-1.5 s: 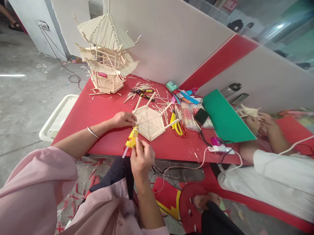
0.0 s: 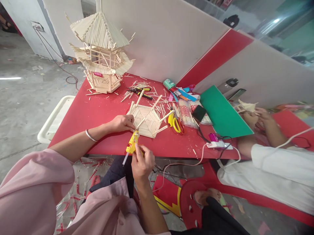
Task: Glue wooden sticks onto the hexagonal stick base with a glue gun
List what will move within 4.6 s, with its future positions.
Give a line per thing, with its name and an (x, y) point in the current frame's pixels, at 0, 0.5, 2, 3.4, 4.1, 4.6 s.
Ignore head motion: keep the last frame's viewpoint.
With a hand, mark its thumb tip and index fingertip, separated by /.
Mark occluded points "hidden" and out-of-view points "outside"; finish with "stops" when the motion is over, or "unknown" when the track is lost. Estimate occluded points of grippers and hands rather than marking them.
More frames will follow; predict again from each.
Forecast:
yellow hot glue gun: (133, 142) (133, 141) (133, 145) (139, 146) stops
hexagonal stick base with upright posts: (145, 121) (145, 120) (137, 114) stops
left hand: (134, 130)/(136, 129) (135, 130)/(136, 130) (135, 130)/(132, 132) (142, 130)/(129, 131) (138, 128)/(137, 130) (139, 131)/(138, 132)
right hand: (138, 151)/(136, 142) (137, 150)/(136, 142) (138, 151)/(135, 148) (145, 151)/(142, 147) (146, 152)/(144, 148) (145, 153)/(141, 148)

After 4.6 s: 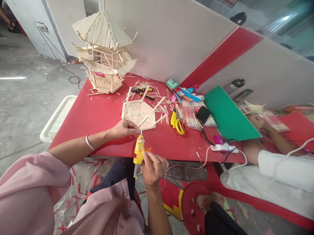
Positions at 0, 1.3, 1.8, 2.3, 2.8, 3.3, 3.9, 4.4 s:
yellow hot glue gun: (139, 149) (162, 141) (156, 141) (165, 144) (169, 146) (173, 145) (155, 140) (149, 130)
left hand: (141, 133)/(139, 134) (128, 123)/(122, 123) (112, 113)/(115, 115) (125, 107)/(122, 116) (120, 111)/(119, 109) (127, 123)/(127, 126) (131, 124)/(124, 128) (134, 128)/(129, 130)
right hand: (146, 155)/(143, 151) (160, 147)/(160, 146) (154, 146)/(153, 149) (162, 150)/(161, 153) (166, 152)/(167, 151) (168, 150)/(167, 156) (154, 145)/(156, 141) (148, 134)/(150, 133)

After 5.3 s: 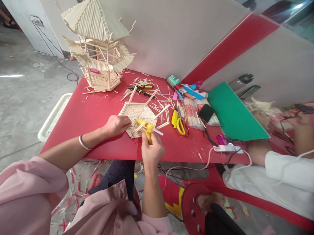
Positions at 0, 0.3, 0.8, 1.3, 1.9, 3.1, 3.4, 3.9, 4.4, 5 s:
yellow hot glue gun: (146, 127) (143, 121) (143, 123) (146, 123) (145, 115) (151, 136) (152, 135) (141, 117) stops
left hand: (130, 123)/(128, 126) (129, 124)/(129, 126) (129, 124)/(129, 127) (129, 123)/(131, 126) (130, 126)/(131, 129) (132, 125)/(126, 128) (131, 133)/(129, 137) (127, 140)/(121, 139) stops
right hand: (144, 132)/(147, 130) (143, 128)/(145, 124) (143, 128)/(146, 125) (144, 129)/(149, 126) (144, 121)/(147, 116) (148, 141)/(150, 139) (149, 140)/(150, 140) (142, 124)/(141, 121) stops

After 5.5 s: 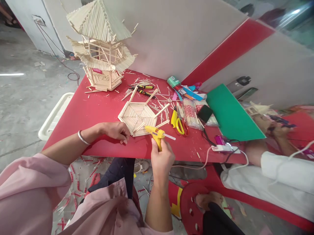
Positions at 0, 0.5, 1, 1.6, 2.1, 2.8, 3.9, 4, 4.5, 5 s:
yellow hot glue gun: (156, 134) (158, 137) (159, 136) (159, 137) (161, 137) (165, 127) (167, 126) (168, 123) (164, 122) (163, 121)
left hand: (128, 144)/(125, 145) (124, 146)/(120, 144) (127, 140)/(118, 135) (126, 134)/(119, 130) (129, 132)/(119, 129) (126, 125)/(119, 124) stops
right hand: (154, 139)/(157, 136) (155, 143)/(159, 140) (156, 141)/(161, 138) (157, 143)/(161, 140) (158, 143)/(161, 142) (165, 132)/(167, 131) (167, 130)/(167, 130) (166, 128)/(168, 127) (164, 128)/(165, 127) (163, 126)/(164, 126)

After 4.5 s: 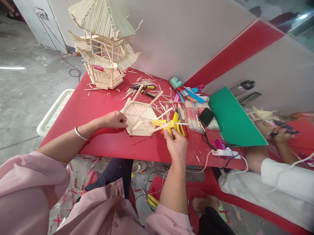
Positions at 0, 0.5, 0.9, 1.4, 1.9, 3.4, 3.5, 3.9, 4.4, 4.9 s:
yellow hot glue gun: (165, 124) (164, 122) (168, 124) (167, 125) (169, 126) (160, 121) (161, 121) (159, 120) (160, 130) (161, 142)
right hand: (165, 129)/(165, 128) (164, 128)/(164, 127) (166, 129)/(168, 128) (166, 131)/(168, 129) (166, 130)/(168, 130) (160, 126)/(161, 125) stops

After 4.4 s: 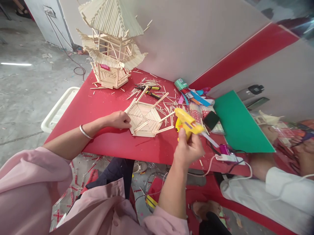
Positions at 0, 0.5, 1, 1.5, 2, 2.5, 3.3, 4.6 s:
yellow hot glue gun: (164, 132) (165, 144) (157, 140) (167, 147) (158, 141) (151, 140) (147, 137) (156, 142)
left hand: (129, 125)/(122, 125) (133, 129)/(123, 125) (126, 112)/(125, 111) (130, 121)/(131, 122) (135, 129)/(137, 128) (130, 128)/(129, 128) (132, 128)/(133, 129) (125, 120)/(125, 122)

